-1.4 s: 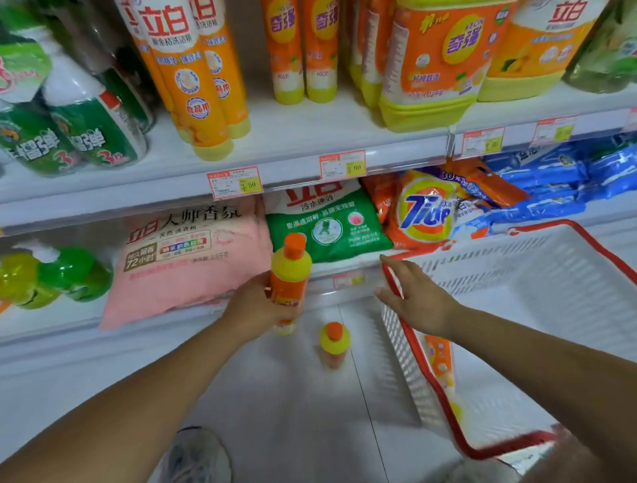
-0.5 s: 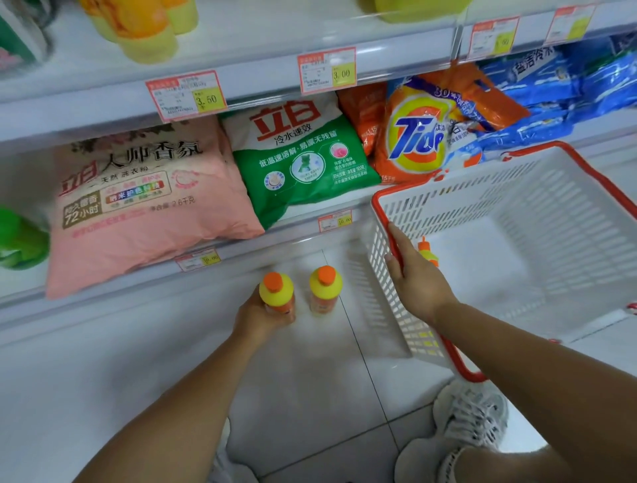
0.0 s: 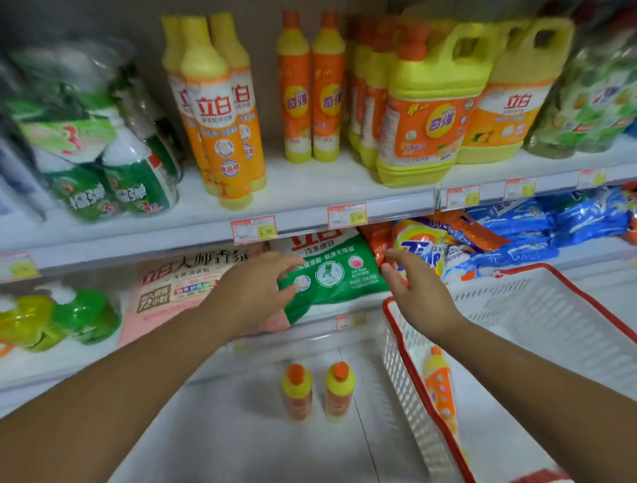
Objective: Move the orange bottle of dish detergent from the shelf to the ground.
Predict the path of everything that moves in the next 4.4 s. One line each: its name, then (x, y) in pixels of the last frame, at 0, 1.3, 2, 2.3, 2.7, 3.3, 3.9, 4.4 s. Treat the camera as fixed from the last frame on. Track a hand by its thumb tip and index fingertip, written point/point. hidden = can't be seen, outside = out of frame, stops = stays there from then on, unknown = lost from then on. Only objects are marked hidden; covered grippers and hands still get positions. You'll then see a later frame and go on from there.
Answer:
orange detergent bottle with orange cap: (327, 88) (330, 95) (337, 216) (348, 238) (365, 250) (378, 272) (372, 355) (363, 415)
left hand: (297, 287)/(305, 259) (319, 190)/(298, 141) (341, 310)/(319, 242) (339, 323)/(334, 254) (384, 341)/(361, 251) (389, 344)/(371, 277) (361, 402)/(357, 337) (311, 412)/(309, 359)
right hand: (383, 265)/(379, 250) (316, 123)/(332, 102) (331, 191)/(360, 161) (355, 215)/(397, 143) (355, 221)/(398, 147) (387, 233)/(410, 164) (367, 344)/(384, 289) (373, 432)/(375, 402)

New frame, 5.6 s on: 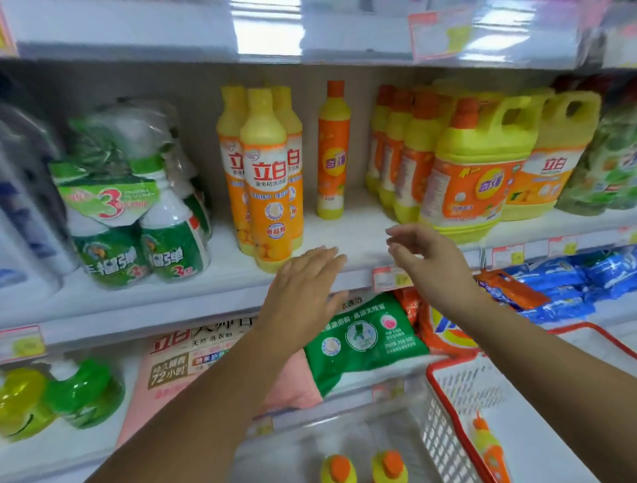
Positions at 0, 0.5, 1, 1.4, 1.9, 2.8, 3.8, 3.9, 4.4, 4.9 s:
orange detergent bottle with orange cap: (332, 151) (331, 148) (360, 165) (449, 232) (511, 317) (502, 353) (413, 182) (388, 168) (349, 158) (339, 149)
left hand: (346, 290)/(344, 254) (343, 278)/(344, 252) (348, 277)/(328, 239) (412, 368)/(400, 271) (445, 455)/(421, 333) (456, 456)/(428, 337) (342, 289)/(332, 240) (337, 289)/(332, 245) (350, 272)/(342, 252) (348, 273)/(341, 253)
right hand: (393, 247)/(385, 236) (320, 187)/(353, 151) (341, 193)/(361, 163) (404, 281)/(405, 224) (455, 280)/(477, 214) (451, 310)/(461, 257) (380, 239)/(400, 183) (364, 222)/(383, 171) (338, 189)/(359, 158) (333, 184)/(353, 159)

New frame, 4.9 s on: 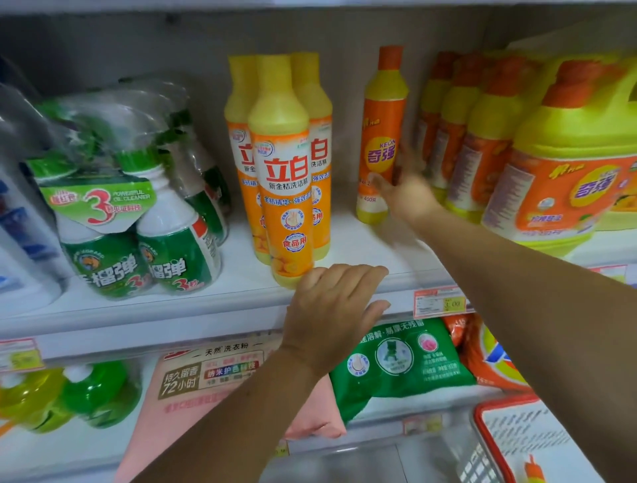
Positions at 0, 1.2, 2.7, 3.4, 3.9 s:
orange detergent bottle with orange cap: hidden outside (352, 263) (367, 240) (367, 242)
orange detergent bottle with orange cap: hidden outside (442, 164) (434, 146) (421, 140)
orange detergent bottle with orange cap: (380, 136) (387, 112) stops
left hand: (384, 295)/(376, 268) outside (379, 247)/(358, 217) (393, 214)/(376, 188) (397, 219)/(382, 190)
right hand: (369, 179)/(396, 148) outside (423, 171)/(444, 137) (414, 189)/(438, 158) (415, 181)/(430, 158)

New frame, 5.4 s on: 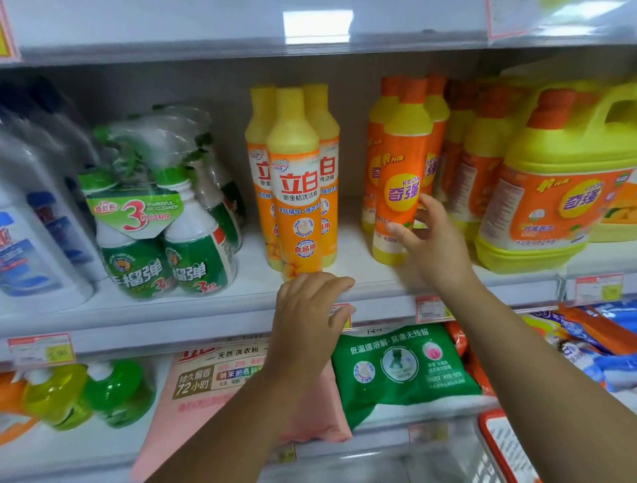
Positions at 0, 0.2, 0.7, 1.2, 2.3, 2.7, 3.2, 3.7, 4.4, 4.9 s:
orange detergent bottle with orange cap: hidden hidden outside outside (497, 262) (451, 179) (437, 170) (423, 180) stops
orange detergent bottle with yellow cap: (296, 184) (296, 184) (296, 184) (296, 184) (296, 184) (296, 184) (296, 184) (305, 195) (402, 218) (525, 346)
left hand: (349, 304)/(348, 281) (351, 305)/(348, 282) (385, 424)/(391, 378) outside (428, 334)/(406, 266) (387, 319)/(377, 276) (387, 316)/(383, 273) (296, 298)/(278, 250) (347, 383)/(354, 284) outside/(515, 414)
right hand: (386, 226)/(411, 192) (380, 225)/(400, 188) (456, 303)/(461, 272) outside (443, 317)/(469, 270) (427, 224)/(447, 185) (419, 216)/(434, 188) (258, 179)/(315, 110) (429, 217)/(497, 86) (556, 329)/(607, 226)

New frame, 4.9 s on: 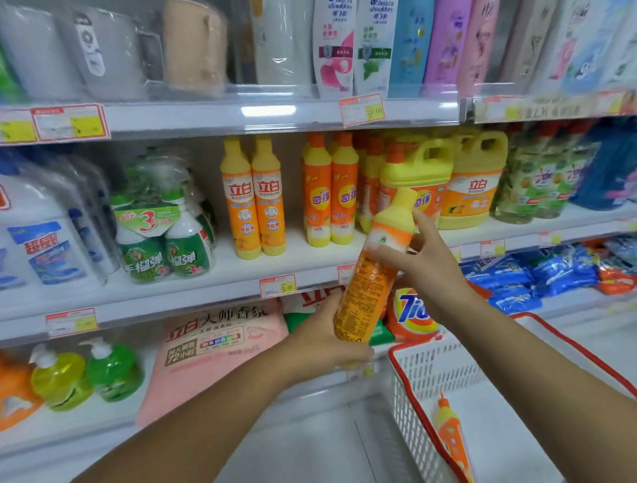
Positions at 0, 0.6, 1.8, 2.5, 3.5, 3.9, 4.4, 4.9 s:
orange detergent bottle with yellow cap: (375, 271) (374, 289) (342, 410) (357, 420) stops
orange detergent bottle with yellow cap: (269, 196) (269, 196) (269, 196) (269, 196) (275, 193) (287, 200) (362, 243) (368, 274)
left hand: (376, 353)/(365, 297) (376, 350)/(365, 305) (359, 422)/(342, 397) (370, 437)/(355, 397) (250, 291)/(243, 268) (260, 275)/(246, 233) (339, 328)/(324, 277) (367, 358)/(353, 293)
right hand: (365, 248)/(395, 209) (388, 268)/(398, 228) (401, 395)/(406, 366) (401, 405)/(406, 372) (260, 209)/(283, 184) (271, 231)/(282, 203) (349, 234)/(367, 207) (362, 256)/(383, 214)

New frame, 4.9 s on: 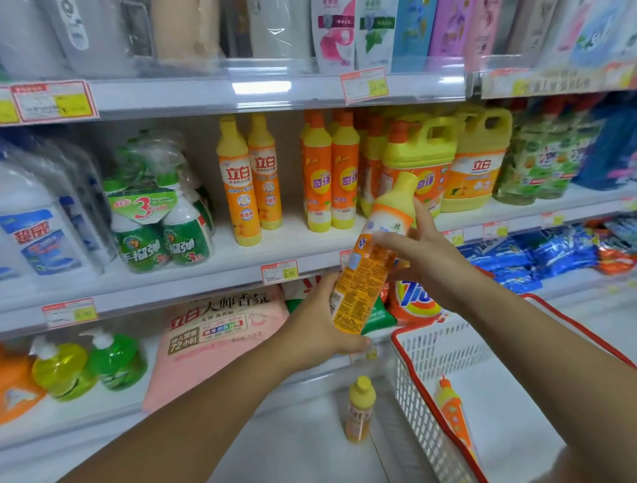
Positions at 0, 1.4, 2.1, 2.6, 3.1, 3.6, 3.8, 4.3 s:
orange detergent bottle with yellow cap: (373, 257) (342, 293) (329, 413) (340, 414) (331, 405) stops
left hand: (374, 342)/(358, 276) (354, 314)/(345, 283) (341, 442)/(331, 414) (357, 436)/(342, 412) (273, 305)/(276, 288) (243, 279)/(237, 255) (239, 269)/(237, 250) (238, 256)/(211, 221)
right hand: (367, 239)/(388, 195) (345, 272)/(358, 231) (407, 397)/(410, 366) (406, 396)/(412, 365) (379, 355)/(383, 334) (250, 216)/(261, 197) (229, 186)/(251, 167) (238, 205)/(250, 180)

